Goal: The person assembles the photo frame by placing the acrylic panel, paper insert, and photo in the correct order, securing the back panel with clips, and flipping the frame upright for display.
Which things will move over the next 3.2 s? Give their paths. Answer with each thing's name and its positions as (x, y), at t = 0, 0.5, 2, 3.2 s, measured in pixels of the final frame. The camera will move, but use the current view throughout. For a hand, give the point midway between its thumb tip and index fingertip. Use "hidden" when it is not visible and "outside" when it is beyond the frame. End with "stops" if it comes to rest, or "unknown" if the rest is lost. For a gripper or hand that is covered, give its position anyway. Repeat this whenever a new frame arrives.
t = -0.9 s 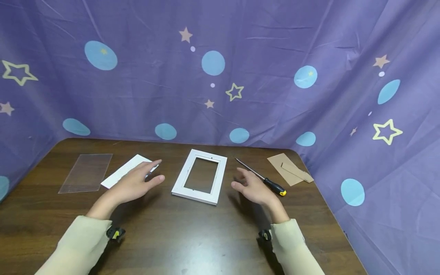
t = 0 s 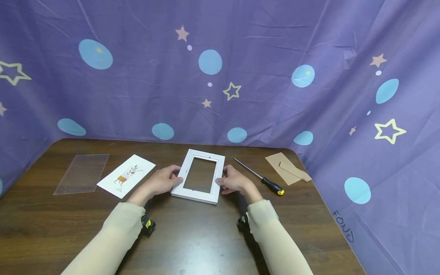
white photo frame: (199, 176) (199, 177) (197, 190) (197, 191)
left hand: (177, 174) (176, 178) (173, 197) (168, 190)
right hand: (214, 177) (213, 176) (212, 187) (212, 186)

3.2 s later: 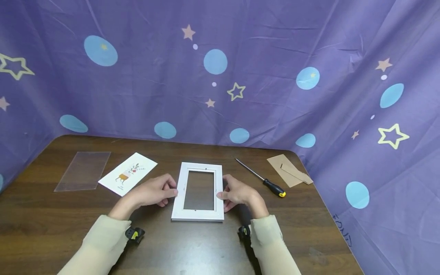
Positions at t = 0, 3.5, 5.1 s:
left hand: (170, 190) (76, 179) (46, 181)

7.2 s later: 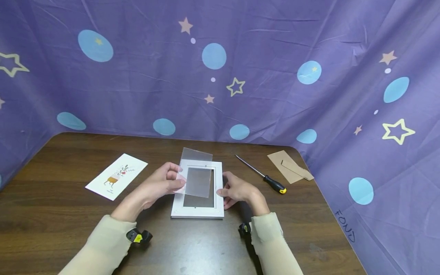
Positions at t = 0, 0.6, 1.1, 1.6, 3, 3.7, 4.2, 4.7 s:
clear acrylic panel: (195, 173) (200, 182) (199, 185) stops
left hand: (179, 176) (185, 184) (185, 188) (184, 183) stops

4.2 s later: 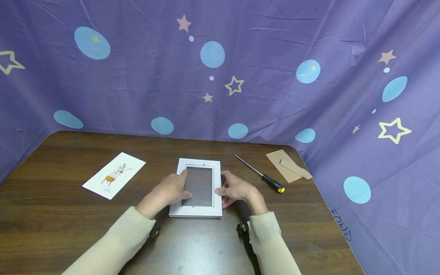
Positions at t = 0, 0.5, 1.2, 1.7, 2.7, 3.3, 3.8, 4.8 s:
paper card with deer illustration: (114, 175) (114, 175) (114, 175) (119, 174) (119, 168) (126, 161) (126, 162) (171, 161)
left hand: (183, 182) (184, 182) (129, 169) (119, 175) (122, 172) (120, 158) (117, 149) (154, 153)

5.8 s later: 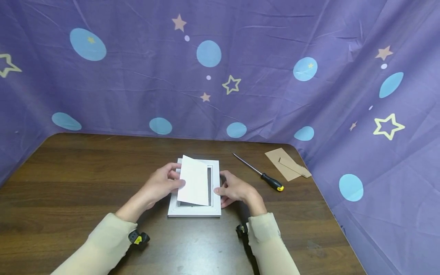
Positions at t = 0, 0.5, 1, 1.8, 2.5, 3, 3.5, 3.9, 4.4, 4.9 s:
left hand: (179, 174) (178, 176) (179, 175) (182, 181) (182, 181) (182, 181) (182, 181) (178, 175) (173, 176) (172, 181)

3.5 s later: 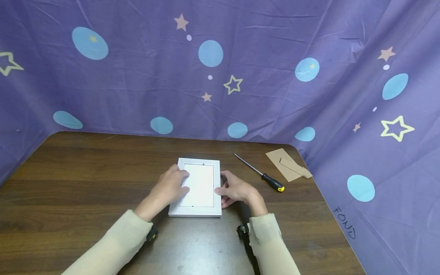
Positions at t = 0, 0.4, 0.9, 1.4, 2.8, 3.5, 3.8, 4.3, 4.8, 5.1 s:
brown back panel with stand: (287, 165) (287, 165) (287, 165) (287, 165) (287, 165) (287, 165) (286, 166) (286, 169) (286, 165) (283, 154)
left hand: (183, 180) (179, 175) (174, 176) (173, 180) stops
right hand: (212, 182) (212, 182) (212, 182) (212, 182) (214, 176) (279, 157) (283, 163) (284, 170) (287, 162) (286, 149)

